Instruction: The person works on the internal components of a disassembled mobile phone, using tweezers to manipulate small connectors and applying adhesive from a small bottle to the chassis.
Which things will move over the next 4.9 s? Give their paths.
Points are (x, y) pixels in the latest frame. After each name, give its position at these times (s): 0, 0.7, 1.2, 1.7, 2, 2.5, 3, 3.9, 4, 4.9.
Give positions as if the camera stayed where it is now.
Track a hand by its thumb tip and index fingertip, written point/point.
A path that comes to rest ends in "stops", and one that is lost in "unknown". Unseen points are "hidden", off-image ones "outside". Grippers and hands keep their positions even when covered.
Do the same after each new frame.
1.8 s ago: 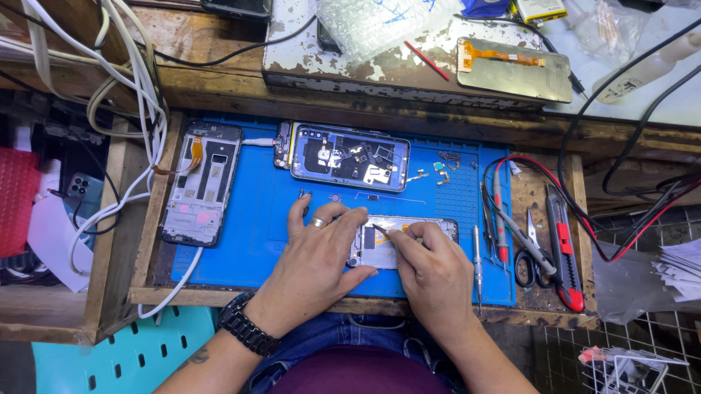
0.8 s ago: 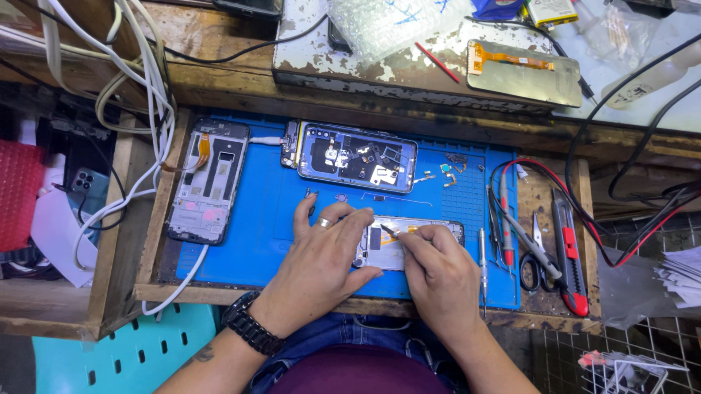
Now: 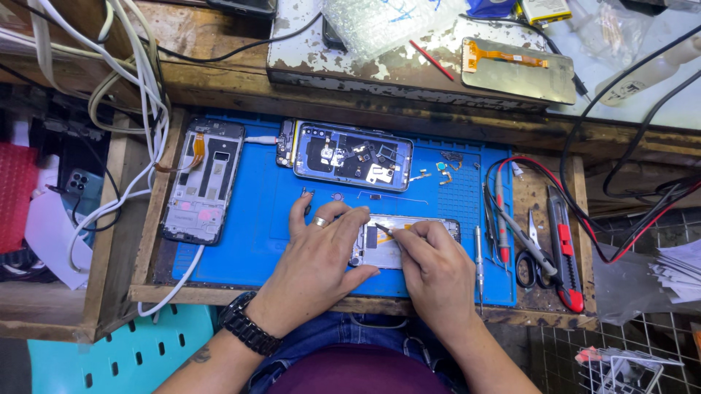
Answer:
craft knife with brown handle: (403, 245) (404, 244) (403, 244) (402, 244) (405, 244) (442, 242) (446, 242) (449, 243) (448, 244) (414, 233)
left hand: (375, 272)/(365, 211) (375, 273)/(367, 212) (375, 272)/(365, 211) (375, 272)/(367, 212) (374, 272)/(366, 211) (366, 257)/(370, 234) (380, 222)/(371, 223) (380, 236)/(375, 226) (381, 229)/(373, 220) (374, 276)/(377, 214)
right hand: (403, 247)/(395, 230) (404, 244)/(397, 230) (404, 244)/(396, 229) (403, 245)/(394, 228) (408, 243)/(401, 229) (436, 243)/(437, 225) (442, 245)/(441, 227) (444, 245)/(443, 227) (445, 247)/(443, 228) (413, 243)/(401, 225)

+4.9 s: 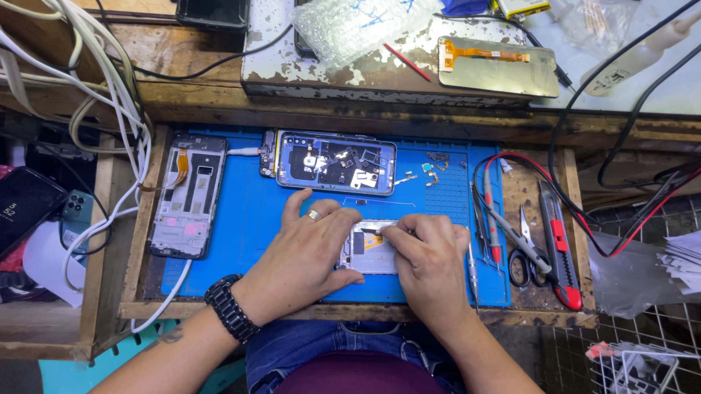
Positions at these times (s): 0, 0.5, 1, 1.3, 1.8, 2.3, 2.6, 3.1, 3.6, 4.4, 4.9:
craft knife with brown handle: (399, 238) (398, 237) (395, 237) (395, 237) (394, 236) (405, 231) (418, 232) (421, 231) (425, 234) stops
left hand: (359, 283)/(359, 220) (359, 283)/(355, 221) (360, 283)/(356, 221) (361, 282)/(355, 220) (361, 282)/(357, 220) (358, 283)/(355, 230) (353, 237)/(352, 237) (368, 230)/(364, 228) (364, 245)/(365, 229) (363, 234)/(357, 235) (373, 240)/(366, 235)
right hand: (398, 247)/(384, 230) (395, 245)/(385, 231) (395, 247)/(382, 231) (396, 248)/(383, 232) (393, 246)/(381, 233) (403, 237)/(396, 226) (415, 232)/(410, 222) (418, 237)/(412, 224) (421, 236)/(418, 224) stops

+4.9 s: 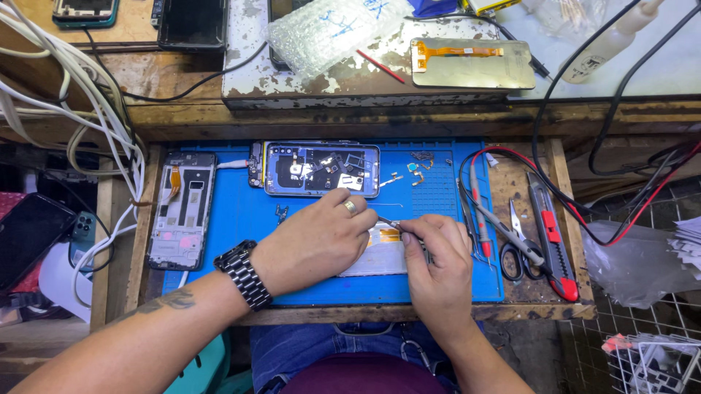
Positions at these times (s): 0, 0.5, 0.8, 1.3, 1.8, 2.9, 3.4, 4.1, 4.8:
craft knife with brown handle: (410, 233) (411, 232) (410, 232) (412, 232) (364, 262) (330, 253) (342, 264) (319, 258) (326, 257)
left hand: (355, 245)/(350, 241) (357, 244)/(353, 236) (355, 245)/(350, 239) (342, 247)/(341, 231) (344, 295)/(336, 214) (342, 288)/(331, 213) (341, 288)/(328, 213) (342, 287)/(327, 209) (343, 287)/(324, 209)
right hand: (406, 236)/(402, 226) (408, 234)/(406, 223) (409, 233)/(407, 223) (409, 234)/(409, 221) (359, 248)/(360, 240) (350, 250)/(354, 243) (352, 244)/(354, 236) (349, 255)/(348, 236) (352, 254)/(354, 237)

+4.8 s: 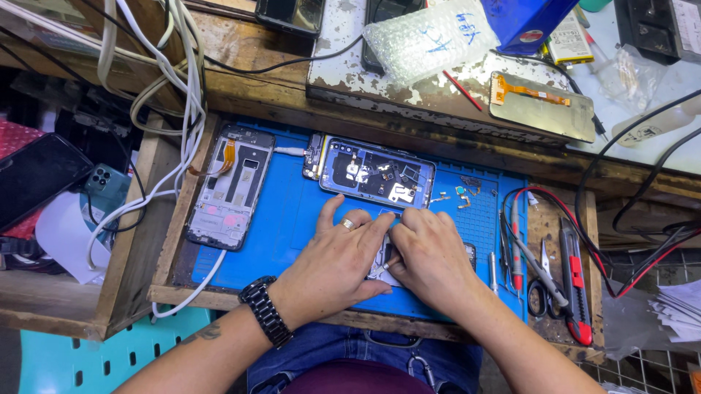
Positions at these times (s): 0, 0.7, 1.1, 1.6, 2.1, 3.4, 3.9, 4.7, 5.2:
craft knife with brown handle: (393, 262) (448, 256) (523, 250) (507, 251) stops
black tweezers: (506, 245) (506, 245) (506, 245) (515, 237) (536, 240) (443, 275) (437, 275) stops
left hand: (386, 293)/(387, 213) (384, 292)/(387, 217) (384, 295)/(390, 220) stops
right hand: (394, 262)/(402, 246) (445, 251)/(450, 230) (511, 257)/(514, 246) (516, 249)/(519, 242) (528, 249)/(542, 227) (446, 286)/(449, 262) (437, 292)/(424, 275) (424, 274)/(427, 260) (421, 277)/(421, 264)

